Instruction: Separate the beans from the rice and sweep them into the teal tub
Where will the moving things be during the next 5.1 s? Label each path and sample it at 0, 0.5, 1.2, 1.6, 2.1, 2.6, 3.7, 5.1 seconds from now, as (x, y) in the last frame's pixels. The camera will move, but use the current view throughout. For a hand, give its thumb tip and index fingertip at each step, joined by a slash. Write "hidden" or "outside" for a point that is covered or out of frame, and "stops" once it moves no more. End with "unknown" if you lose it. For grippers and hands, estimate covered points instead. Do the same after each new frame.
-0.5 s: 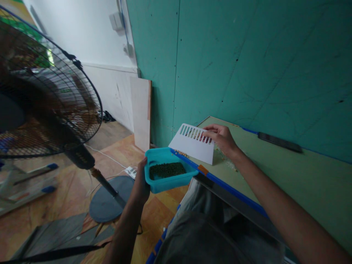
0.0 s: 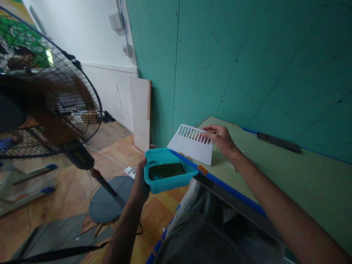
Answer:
teal plastic tub: (169, 171) (168, 171) (168, 171) (169, 172) (175, 177) (190, 186) (189, 187) (195, 190)
white slotted plastic scraper: (193, 144) (191, 144) (189, 144) (202, 131) (217, 129) (224, 130) (218, 131) (216, 134)
left hand: (147, 157)/(157, 155) (147, 157)/(157, 156) (147, 157)/(158, 156) (147, 157)/(157, 159) (156, 160)/(160, 165) (169, 166)/(174, 168) (169, 166)/(174, 167) (175, 167)/(183, 167)
right hand: (201, 134)/(201, 132) (200, 134)/(200, 132) (197, 135)/(197, 132) (214, 122)/(214, 120) (231, 119)/(230, 117) (237, 119)/(234, 117) (231, 120)/(228, 119) (229, 121)/(225, 121)

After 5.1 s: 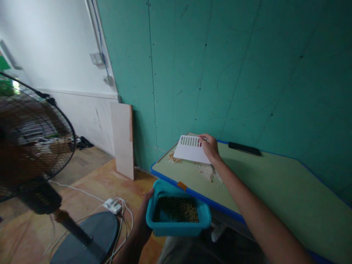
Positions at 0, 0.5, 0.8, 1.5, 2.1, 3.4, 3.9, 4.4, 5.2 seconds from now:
teal plastic tub: (177, 210) (177, 209) (175, 207) (172, 206) (167, 203) stops
white slotted plastic scraper: (193, 149) (192, 147) (193, 145) (187, 148) (186, 150) (188, 154) (187, 155) (187, 155) (187, 150)
left hand: (155, 188)/(164, 187) (154, 188)/(162, 186) (153, 187)/(162, 186) (149, 187)/(155, 189) (145, 187)/(153, 185) (145, 185)/(153, 184) (147, 187)/(152, 182) (145, 186)/(153, 184) (143, 186)/(151, 185)
right hand: (201, 137)/(198, 137) (200, 136)/(198, 136) (201, 135)/(199, 135) (196, 138)/(195, 138) (195, 139)/(194, 139) (196, 142)/(195, 144) (194, 143)/(192, 144) (193, 142)/(191, 143) (197, 138)/(195, 139)

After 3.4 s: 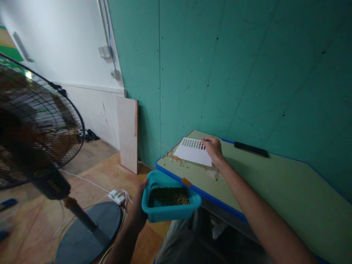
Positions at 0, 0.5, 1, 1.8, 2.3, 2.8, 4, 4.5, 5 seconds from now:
white slotted plastic scraper: (193, 151) (192, 152) (192, 152) (192, 147) (190, 148) (189, 149) (186, 150) (186, 152) (186, 153)
right hand: (202, 140)/(200, 142) (199, 140)/(197, 141) (198, 139)/(196, 140) (203, 135)/(200, 137) (201, 137)/(199, 138) (200, 138)/(198, 138) (195, 138)/(193, 139) stops

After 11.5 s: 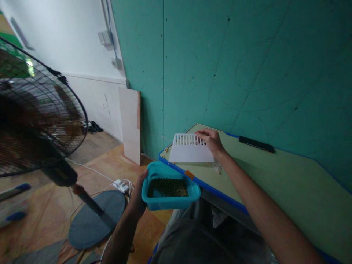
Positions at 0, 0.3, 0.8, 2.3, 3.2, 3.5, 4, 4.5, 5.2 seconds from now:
white slotted plastic scraper: (190, 149) (191, 148) (192, 149) (209, 152) (203, 152) (203, 152) (201, 153) (199, 155) (198, 156)
right hand: (197, 134)/(195, 135) (197, 134)/(196, 134) (198, 134)/(197, 134) (221, 141)/(221, 139) (215, 142)/(215, 140) (215, 142)/(215, 140) (213, 142)/(213, 140) (211, 143)/(210, 142) (211, 144)/(209, 143)

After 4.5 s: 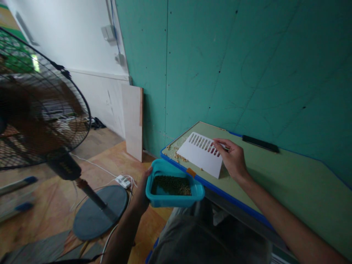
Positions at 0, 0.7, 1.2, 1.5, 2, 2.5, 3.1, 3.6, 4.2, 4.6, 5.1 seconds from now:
white slotted plastic scraper: (201, 153) (200, 155) (200, 155) (200, 155) (200, 156) (199, 156) (199, 156) (199, 155) (178, 151) (181, 151) (198, 151)
right hand: (214, 142)/(213, 140) (214, 143)/(212, 141) (213, 143)/(211, 141) (213, 143)/(211, 141) (213, 143)/(211, 141) (212, 143)/(211, 141) (212, 144)/(211, 141) (213, 143)/(211, 141) (191, 139)/(188, 137) (194, 140)/(190, 138) (212, 142)/(208, 138)

